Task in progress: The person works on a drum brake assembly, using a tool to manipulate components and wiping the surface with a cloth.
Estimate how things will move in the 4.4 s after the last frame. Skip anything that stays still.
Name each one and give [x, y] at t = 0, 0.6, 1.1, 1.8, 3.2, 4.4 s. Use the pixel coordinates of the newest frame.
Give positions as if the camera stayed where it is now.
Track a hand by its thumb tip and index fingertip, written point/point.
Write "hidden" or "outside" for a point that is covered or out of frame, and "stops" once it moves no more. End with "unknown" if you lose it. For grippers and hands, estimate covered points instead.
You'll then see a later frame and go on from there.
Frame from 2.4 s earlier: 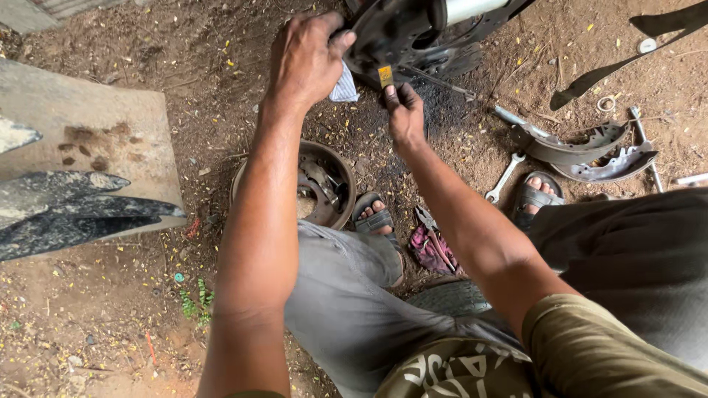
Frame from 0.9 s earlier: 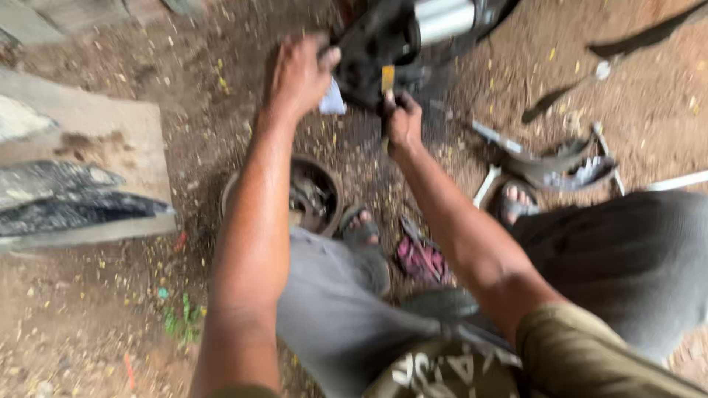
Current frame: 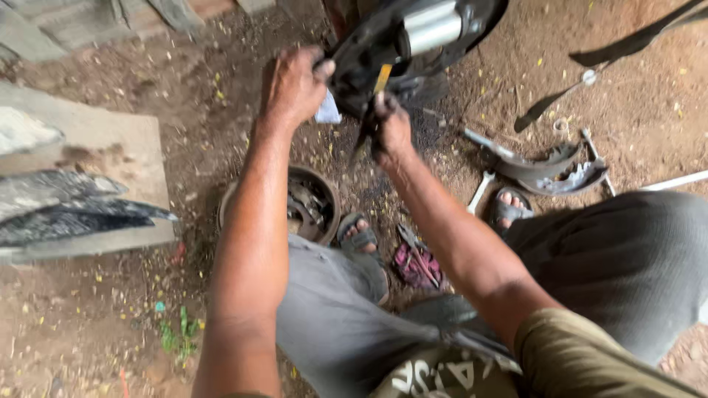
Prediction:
flat metal blade with yellow tip: [373, 108] [369, 111] [374, 112] [377, 109] [474, 82] [476, 81]
blue-white striped cloth: [327, 109] [327, 112] [330, 108] [326, 109] [334, 99] [359, 89]
left hand: [331, 64]/[323, 56] [330, 63]/[325, 65] [332, 59]/[320, 50] [330, 64]/[323, 60] [335, 55]/[325, 53] [369, 30]/[353, 10]
right hand: [382, 93]/[375, 98] [384, 88]/[374, 87] [389, 81]/[377, 87] [388, 79]/[380, 80] [442, 76]/[441, 74] [439, 74]/[440, 72]

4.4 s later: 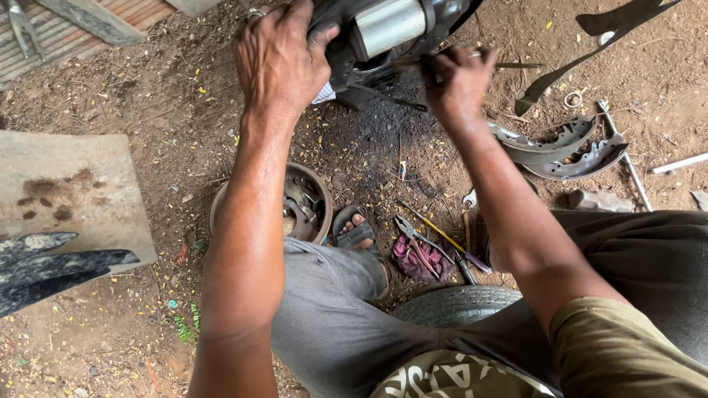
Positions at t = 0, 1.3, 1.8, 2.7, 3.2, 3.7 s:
flat metal blade with yellow tip: [465, 64] [457, 73] [452, 75] [454, 75] [440, 76] [431, 83]
left hand: [326, 27]/[305, 6] [325, 35]/[305, 13] [328, 34]/[307, 11] [326, 33]/[307, 13] [324, 33]/[303, 16] [321, 32]/[304, 25]
right hand: [422, 60]/[423, 56] [417, 73]/[420, 63] [410, 74]/[415, 67] [417, 63]/[419, 62] [398, 74]/[402, 66] [394, 80]/[398, 75]

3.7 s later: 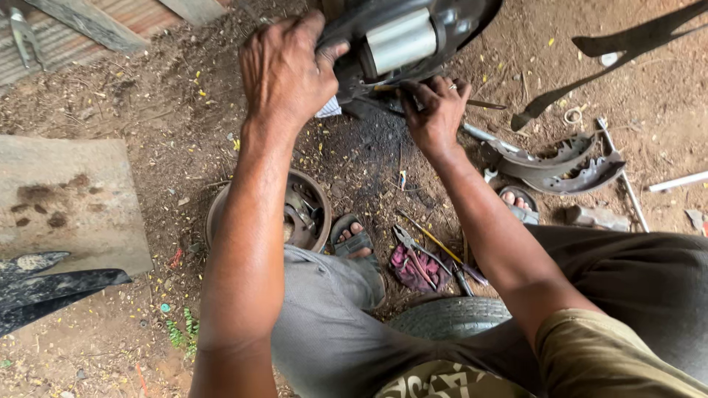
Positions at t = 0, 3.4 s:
flat metal blade with yellow tip: [439, 96] [658, 181]
right hand: [403, 91]/[407, 87] [620, 218]/[637, 214]

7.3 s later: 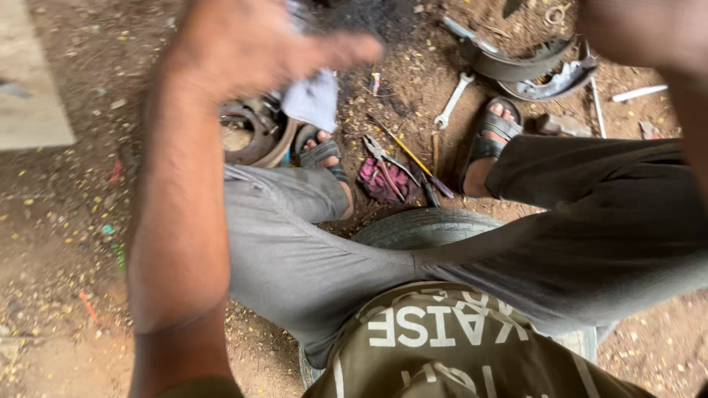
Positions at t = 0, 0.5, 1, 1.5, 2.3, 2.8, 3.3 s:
flat metal blade with yellow tip: hidden [358, 5] [351, 36] [352, 32] hidden hidden [219, 15]
blue-white striped cloth: hidden [301, 93] [301, 108] [300, 109] [248, 81] [231, 97] [212, 114]
curved metal brake shoe: [550, 85] [550, 85] [566, 57] [573, 65] [525, 54] stops
right hand: [489, 22]/[483, 29] [462, 54]/[466, 67] [539, 64]/[521, 66] [572, 77]/[550, 80] [421, 169]/[423, 168] [350, 122]/[353, 100] [289, 115]/[285, 108]

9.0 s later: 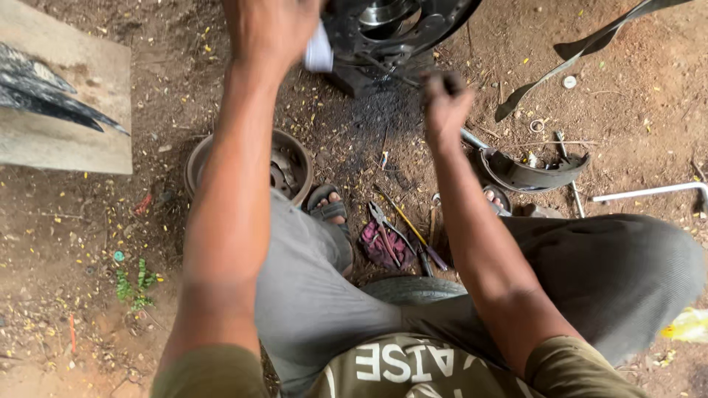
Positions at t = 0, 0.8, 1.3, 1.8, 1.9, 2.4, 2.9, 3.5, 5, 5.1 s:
flat metal blade with yellow tip: hidden [353, 96] [377, 80] [380, 113] [369, 113] [448, 75] [469, 65] [472, 75] [448, 74] [440, 73]
blue-white striped cloth: hidden [294, 109] [299, 105] [337, 121] [343, 124] [310, 51] [324, 61] stops
right hand: [426, 74]/[422, 76] [403, 114]/[403, 105] [431, 85]/[436, 82] [375, 89]/[378, 90] [356, 105]/[358, 102] [437, 72]/[427, 55] [445, 58]/[409, 45] [439, 57]/[447, 63] [411, 59]/[411, 59] [409, 59]/[410, 60]

